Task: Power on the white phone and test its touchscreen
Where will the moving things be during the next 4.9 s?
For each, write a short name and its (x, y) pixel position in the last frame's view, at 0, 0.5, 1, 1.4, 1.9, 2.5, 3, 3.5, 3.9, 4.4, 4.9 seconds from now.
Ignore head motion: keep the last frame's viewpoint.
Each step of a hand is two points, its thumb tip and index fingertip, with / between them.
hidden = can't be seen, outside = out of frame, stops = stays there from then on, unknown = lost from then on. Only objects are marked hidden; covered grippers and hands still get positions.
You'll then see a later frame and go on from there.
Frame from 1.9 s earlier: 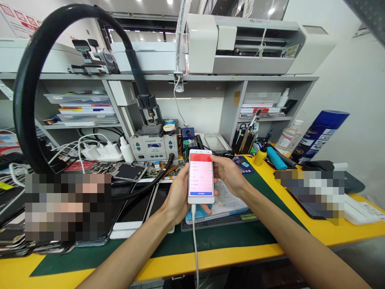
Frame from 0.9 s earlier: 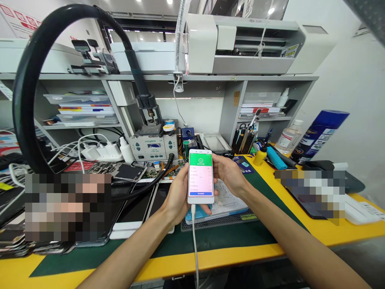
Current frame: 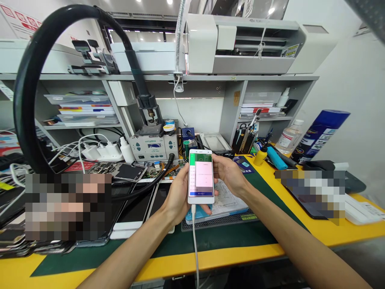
white smartphone: (201, 177) (201, 176) (200, 175) (197, 169) (198, 169) stops
left hand: (192, 163)/(209, 162) (191, 163)/(208, 163) (191, 163)/(207, 161) (188, 160)/(204, 155) (189, 161)/(206, 159) stops
right hand: (210, 153)/(199, 163) (209, 157)/(203, 166) (206, 176)/(196, 162) (209, 174)/(195, 159) (201, 180)/(193, 158) (201, 177)/(194, 158) (206, 176)/(194, 160) (210, 156)/(195, 158) (215, 150)/(195, 157) stops

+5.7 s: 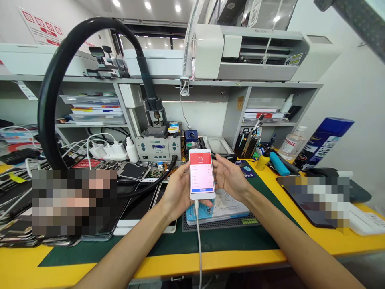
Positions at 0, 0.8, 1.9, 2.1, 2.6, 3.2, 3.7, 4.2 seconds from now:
left hand: (193, 162)/(211, 165) (194, 162)/(211, 165) (194, 162)/(212, 165) (194, 163)/(212, 165) (196, 166)/(210, 164) (201, 181)/(206, 165) (199, 169)/(209, 166) (197, 167)/(209, 165)

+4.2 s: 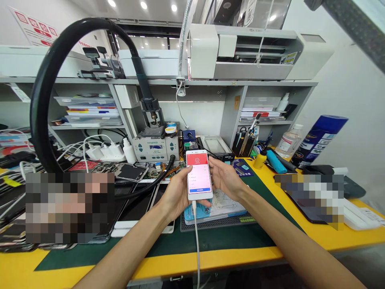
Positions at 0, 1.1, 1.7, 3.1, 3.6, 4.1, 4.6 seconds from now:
right hand: (209, 155)/(193, 161) (205, 162)/(194, 163) (207, 160)/(193, 164) (205, 165)/(194, 163) (199, 176)/(194, 166) (202, 164)/(194, 163) (204, 161)/(194, 164)

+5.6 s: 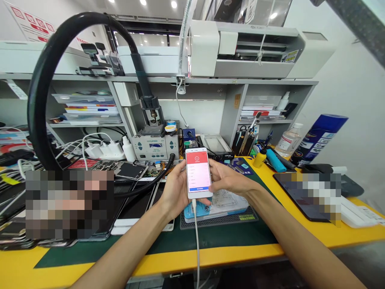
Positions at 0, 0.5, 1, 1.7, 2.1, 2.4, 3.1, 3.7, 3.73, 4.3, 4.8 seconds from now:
right hand: (206, 191)/(193, 160) (207, 183)/(194, 160) (203, 170)/(194, 162) (209, 176)/(194, 161) (209, 177)/(195, 160) (208, 179)/(194, 162) (206, 174)/(194, 162) (202, 177)/(194, 164) (202, 177)/(194, 164) (206, 161)/(194, 163) (206, 162)/(194, 162)

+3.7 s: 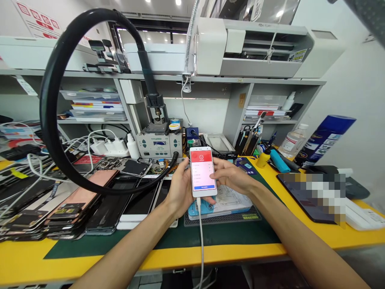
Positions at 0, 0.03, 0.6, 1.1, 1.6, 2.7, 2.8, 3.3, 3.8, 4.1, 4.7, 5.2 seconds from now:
left hand: (190, 159)/(212, 162) (191, 159)/(212, 162) (191, 158)/(211, 161) (191, 158)/(211, 161) (190, 159)/(211, 161) (194, 160)/(215, 165) (194, 160)/(215, 165) (197, 162)/(215, 163) (194, 159)/(217, 170) stops
right hand: (208, 175)/(198, 163) (208, 175)/(198, 163) (212, 160)/(199, 161) (211, 161)/(198, 160) (210, 165)/(198, 160) (194, 141)/(196, 149) (194, 141)/(196, 149) (189, 133)/(195, 145) (187, 131)/(193, 144) (184, 125)/(193, 141) (184, 126)/(191, 139) (185, 129)/(191, 142)

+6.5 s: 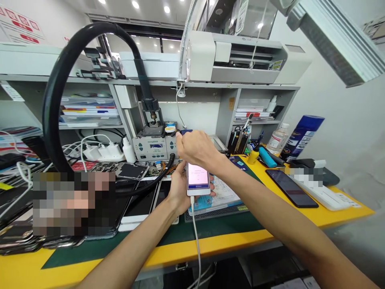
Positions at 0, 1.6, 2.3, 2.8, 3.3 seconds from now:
left hand: (190, 161)/(208, 169) (191, 166)/(204, 154) unknown
right hand: (178, 136)/(184, 148) (171, 138)/(182, 120) (186, 141)/(191, 154) (202, 127)/(202, 142) (197, 176)/(193, 164)

